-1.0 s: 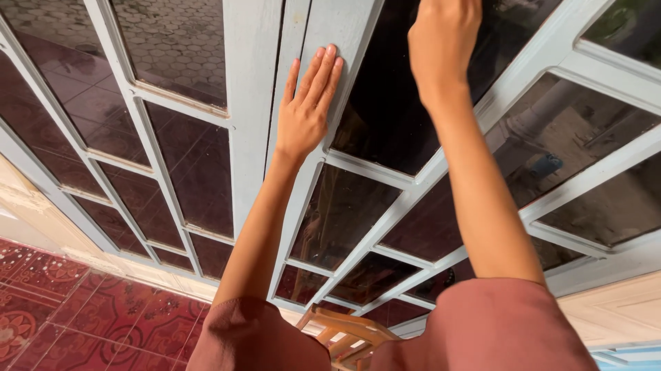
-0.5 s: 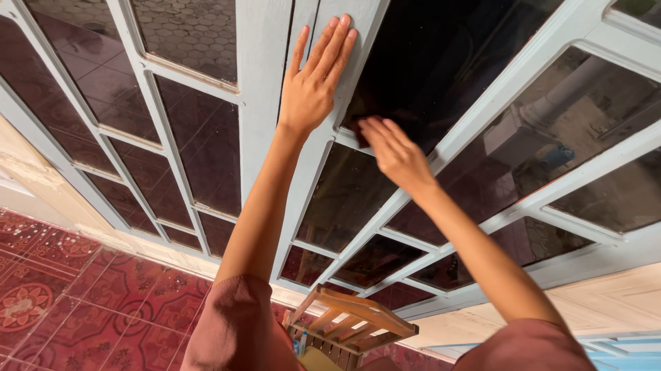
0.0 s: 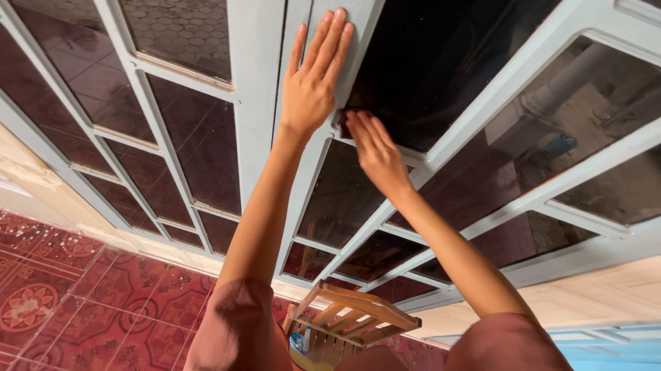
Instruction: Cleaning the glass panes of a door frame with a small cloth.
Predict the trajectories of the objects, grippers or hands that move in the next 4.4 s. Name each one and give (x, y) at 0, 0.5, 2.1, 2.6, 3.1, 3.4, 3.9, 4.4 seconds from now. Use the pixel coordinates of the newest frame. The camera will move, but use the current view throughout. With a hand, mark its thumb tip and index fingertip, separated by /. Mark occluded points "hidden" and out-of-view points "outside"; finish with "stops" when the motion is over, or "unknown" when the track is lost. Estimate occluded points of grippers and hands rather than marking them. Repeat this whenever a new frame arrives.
small dark maroon cloth: (351, 123) hidden hidden (372, 79) (371, 64) (371, 52) outside outside
left hand: (322, 66)/(346, 21) (321, 60)/(346, 20) (336, 11)/outside (341, 26)/outside (337, 26)/outside (341, 25)/outside (326, 26)/outside (326, 23)/outside
right hand: (368, 141)/(354, 120) (486, 34)/outside outside (377, 98)/(371, 66) outside (367, 84)/(370, 44) outside outside

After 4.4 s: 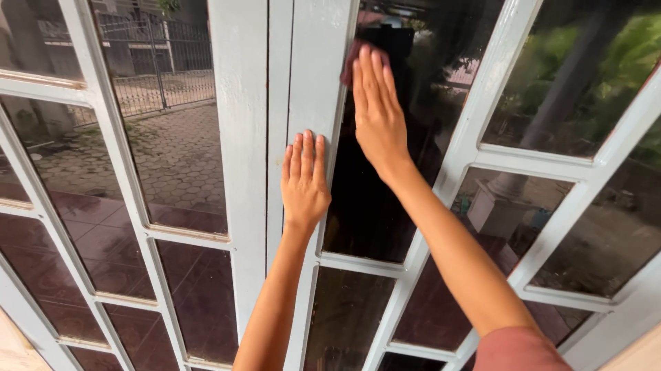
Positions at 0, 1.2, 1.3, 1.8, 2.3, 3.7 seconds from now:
small dark maroon cloth: (362, 62) outside outside outside (391, 1) hidden
left hand: (312, 167)/(317, 135) (321, 42)/(323, 4) (318, 39)/(318, 2) (331, 36)/(314, 0) (321, 46)/outside (307, 65)/(319, 38)
right hand: (373, 101)/(362, 61) (363, 15)/outside (360, 18)/outside (422, 26)/outside (402, 36)/outside unknown

